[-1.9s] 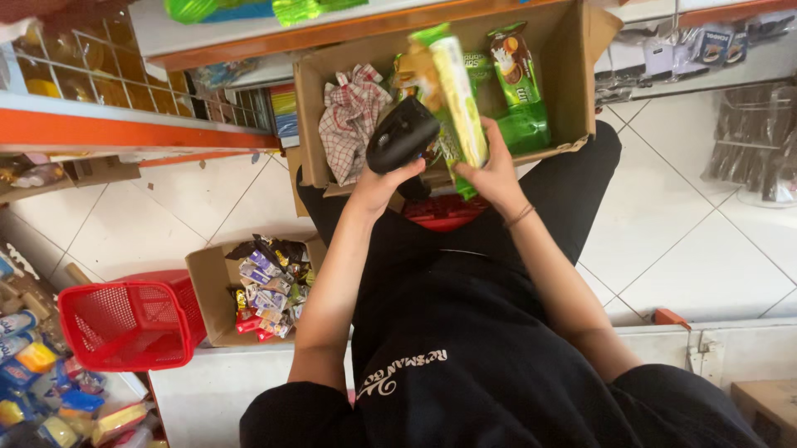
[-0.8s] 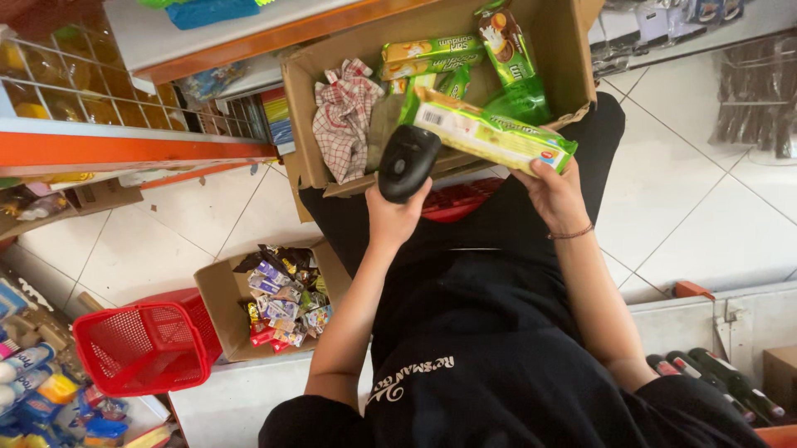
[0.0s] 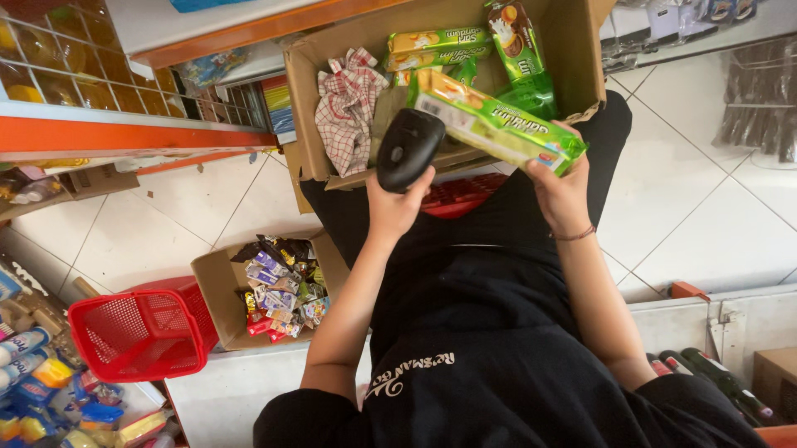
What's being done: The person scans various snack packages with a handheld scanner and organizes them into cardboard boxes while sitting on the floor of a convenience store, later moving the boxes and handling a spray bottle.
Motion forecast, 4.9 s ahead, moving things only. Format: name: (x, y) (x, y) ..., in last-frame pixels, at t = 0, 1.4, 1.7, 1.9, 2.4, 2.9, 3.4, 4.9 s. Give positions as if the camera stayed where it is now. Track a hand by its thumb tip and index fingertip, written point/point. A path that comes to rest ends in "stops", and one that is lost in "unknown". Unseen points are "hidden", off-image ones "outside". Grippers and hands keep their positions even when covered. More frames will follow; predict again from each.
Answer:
black handheld barcode scanner: (407, 149) (340, 131) (323, 90) (321, 61) (351, 51) (343, 58) (381, 75) (452, 77)
green and yellow Sari Gandum biscuit pack: (498, 122) (520, 9) outside outside outside outside outside outside
green and yellow Sari Gandum biscuit pack: (438, 41) (438, 41) (438, 41) (438, 41) (438, 41) (438, 41) (438, 41) (462, 53)
left hand: (432, 169)/(430, 167) (380, 156)/(384, 99) (383, 113)/(283, 18) (383, 77)/outside (402, 65)/(379, 30) (389, 72)/outside (403, 95)/(397, 87) (450, 99)/(446, 77)
right hand: (529, 163)/(551, 123) (534, 166)/(529, 77) (454, 6)/outside outside outside outside (492, 51)/(491, 39) (479, 75)/(478, 60)

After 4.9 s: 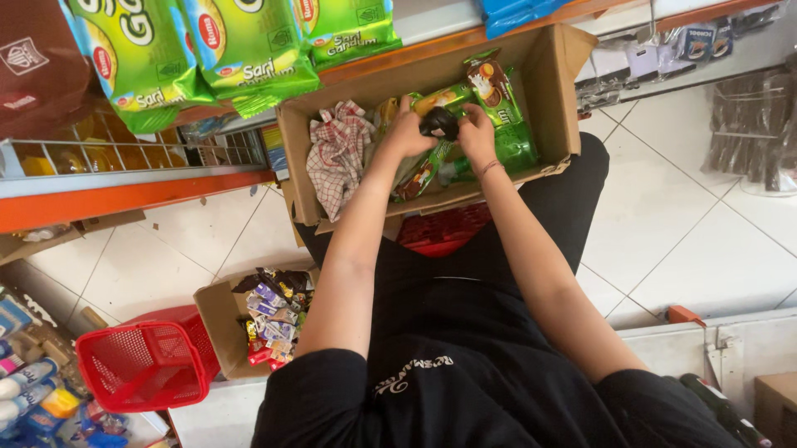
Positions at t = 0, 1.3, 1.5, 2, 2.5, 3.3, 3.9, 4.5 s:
black handheld barcode scanner: (437, 123) (346, 190) (362, 207) (375, 202) (402, 196) (413, 185) (365, 161) (389, 165)
green and yellow Sari Gandum biscuit pack: (446, 100) (402, 171) (392, 177) (429, 199) (479, 179) (496, 186) (456, 239) (444, 242)
left hand: (436, 144)/(432, 122) (363, 221)/(335, 158) (375, 237)/(348, 156) (397, 231)/(361, 143) (405, 223)/(400, 210) (426, 212)/(417, 200) (381, 205)/(396, 158) (399, 209)/(410, 147)
right hand: (463, 120)/(462, 105) (448, 141)/(438, 146) (472, 130)/(460, 139) (501, 175)/(479, 152) (528, 199)/(529, 167) (530, 213)/(547, 186) (488, 283)/(491, 213) (488, 252)/(469, 224)

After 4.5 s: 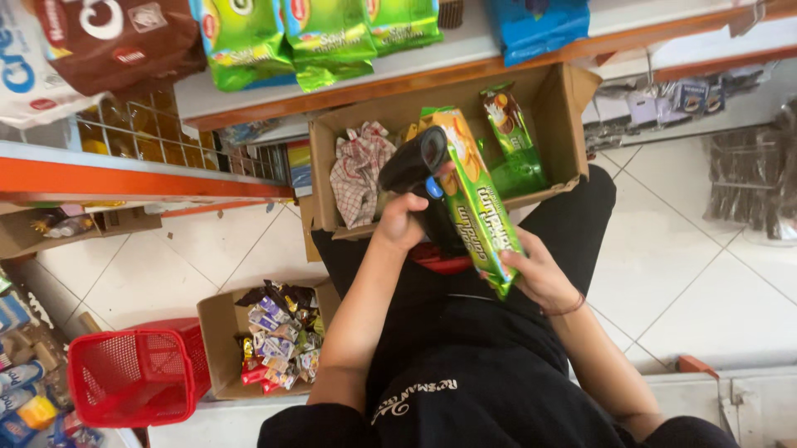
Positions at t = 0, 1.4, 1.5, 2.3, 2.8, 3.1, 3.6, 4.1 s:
black handheld barcode scanner: (415, 164) (337, 127) (339, 127) (418, 160) (410, 168) (394, 176) stops
green and yellow Sari Gandum biscuit pack: (473, 199) outside outside hidden hidden hidden hidden hidden
green and brown Sari Gandum biscuit pack: (457, 161) (457, 161) (457, 161) (457, 161) (457, 161) (433, 190) (490, 168) (488, 214)
olive green rag: (405, 172) (405, 172) (405, 172) (431, 191) (430, 192) (436, 165) hidden hidden
left hand: (421, 205)/(434, 151) (373, 154)/(360, 129) (374, 154)/(359, 128) (420, 180)/(412, 164) (414, 183)/(407, 170) (409, 191)/(397, 178) (416, 203)/(402, 175) (414, 209)/(407, 183)
right hand: (501, 253)/(483, 230) (420, 18)/outside (423, 14)/outside (434, 198)/(425, 178) (433, 199)/(430, 201) (445, 187)/(442, 181) (533, 166)/(525, 154) (551, 248)/(532, 188)

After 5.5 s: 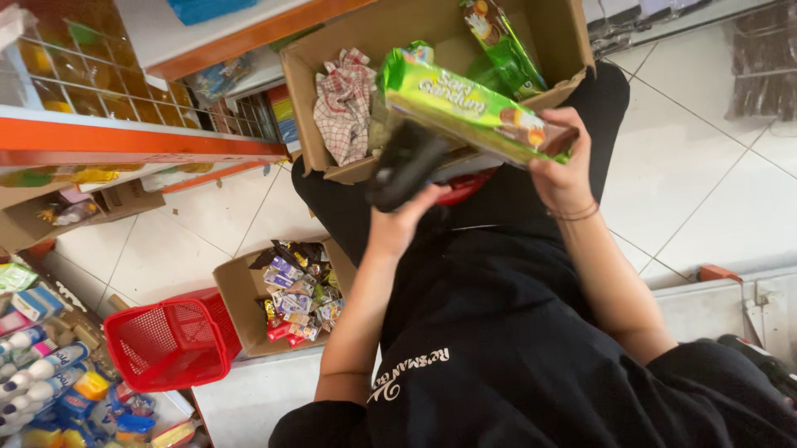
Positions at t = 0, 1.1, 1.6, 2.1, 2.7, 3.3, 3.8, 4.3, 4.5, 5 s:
black handheld barcode scanner: (406, 167) (439, 196) (455, 196) (441, 192) (294, 141) (234, 54) (251, 100) (367, 77) (378, 72) (381, 84)
green and brown Sari Gandum biscuit pack: (476, 109) (477, 18) (477, 15) outside outside outside outside stops
green plastic spray bottle: (481, 65) (481, 65) (481, 65) (481, 65) (481, 65) (481, 65) (448, 71) (412, 77) (432, 23) (432, 23)
olive green rag: hidden (388, 102) (388, 102) (388, 102) (388, 102) (388, 102) (388, 102) (388, 102) (407, 103) (410, 120)
left hand: (443, 191)/(433, 166) (440, 227)/(449, 167) (455, 220)/(463, 162) (441, 183)/(442, 151) (308, 106)/(270, 68) (266, 55)/outside (224, 56)/(192, 7) (381, 95)/(369, 75) (392, 91)/(380, 79) (390, 102)/(376, 87)
right hand: (535, 161)/(549, 116) (528, 26)/outside (482, 145)/(481, 84) (480, 115)/(506, 2) (264, 31)/outside outside outside (433, 88)/(435, 66) (398, 117)/(396, 76) (414, 104)/(420, 97)

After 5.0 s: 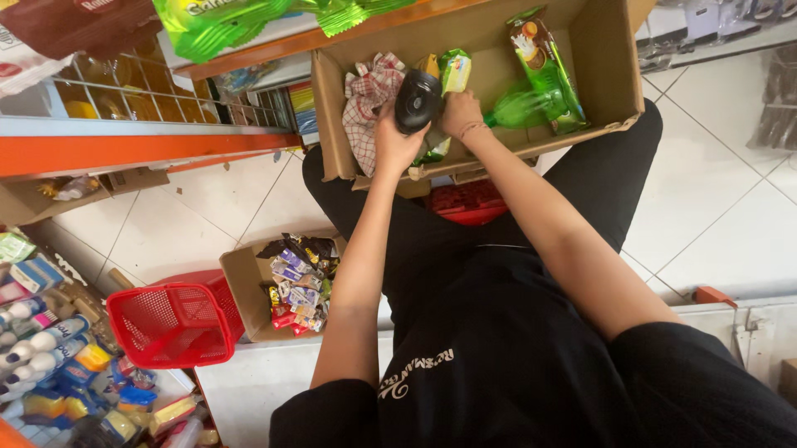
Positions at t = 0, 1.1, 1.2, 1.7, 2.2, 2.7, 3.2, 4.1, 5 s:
black handheld barcode scanner: (417, 101) (366, 106) (366, 105) (381, 110) (390, 106) (425, 154) (447, 168) (396, 138) (421, 172)
green and yellow Sari Gandum biscuit pack: (430, 70) (423, 113) (426, 117) (497, 138) (503, 124) (508, 121) (511, 109) (482, 151) (669, 36)
olive green rag: (437, 131) (435, 97) stops
left hand: (426, 121)/(412, 103) (387, 124)/(364, 112) (387, 123)/(360, 110) (408, 137)/(399, 96) (423, 130)/(412, 108) (445, 165)/(424, 141) (464, 181)/(450, 170) (418, 169)/(438, 125) (466, 201)/(469, 125)
right hand: (441, 112)/(448, 104) (414, 133)/(440, 112) (425, 117)/(435, 114) (540, 144)/(498, 157) (618, 102)/(548, 106) (557, 133)/(554, 111) (570, 132)/(561, 113) (522, 215)/(520, 203) (673, 182)/(644, 134)

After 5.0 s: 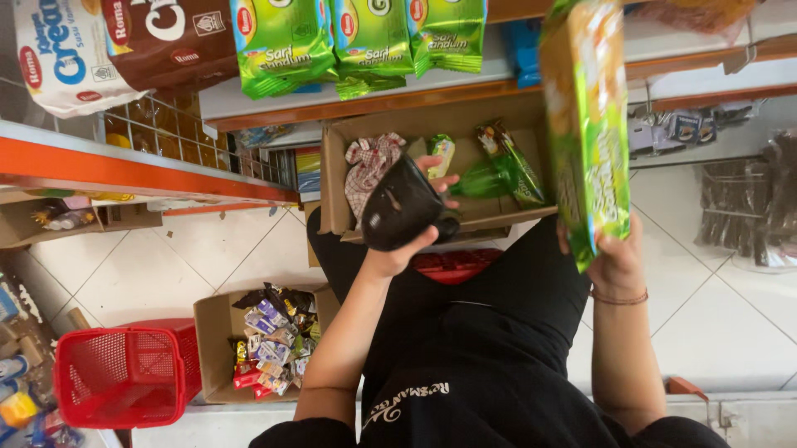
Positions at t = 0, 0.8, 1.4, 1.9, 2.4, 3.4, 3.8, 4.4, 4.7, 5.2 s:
black handheld barcode scanner: (402, 205) (440, 167) (438, 180) (444, 230) (400, 227) (483, 149) (491, 150) (475, 149) (455, 179) (433, 211)
green and yellow Sari Gandum biscuit pack: (588, 131) (514, 2) (501, 30) (501, 30) (501, 30) (501, 30) (501, 30) (501, 30) (501, 30) hidden
green and brown Sari Gandum biscuit pack: (511, 162) (511, 162) (511, 162) (511, 162) (511, 162) (512, 166) (512, 167) (533, 169) (513, 215) (506, 229)
left hand: (435, 230)/(442, 174) (466, 174)/(462, 133) (465, 184)/(461, 149) (462, 245)/(453, 231) (422, 240)/(410, 228) (493, 167)/(487, 164) (502, 167)/(497, 164) (488, 173)/(488, 150) (467, 215)/(477, 186) (459, 232)/(452, 206)
right hand: (601, 238)/(581, 202) (506, 46)/outside (526, 77)/(548, 21) (575, 235)/(575, 220) (549, 221)/(551, 208) (519, 181)/(525, 167) (515, 180)/(522, 154) (554, 181)/(549, 155) (532, 224)/(507, 211) (560, 253)/(541, 221)

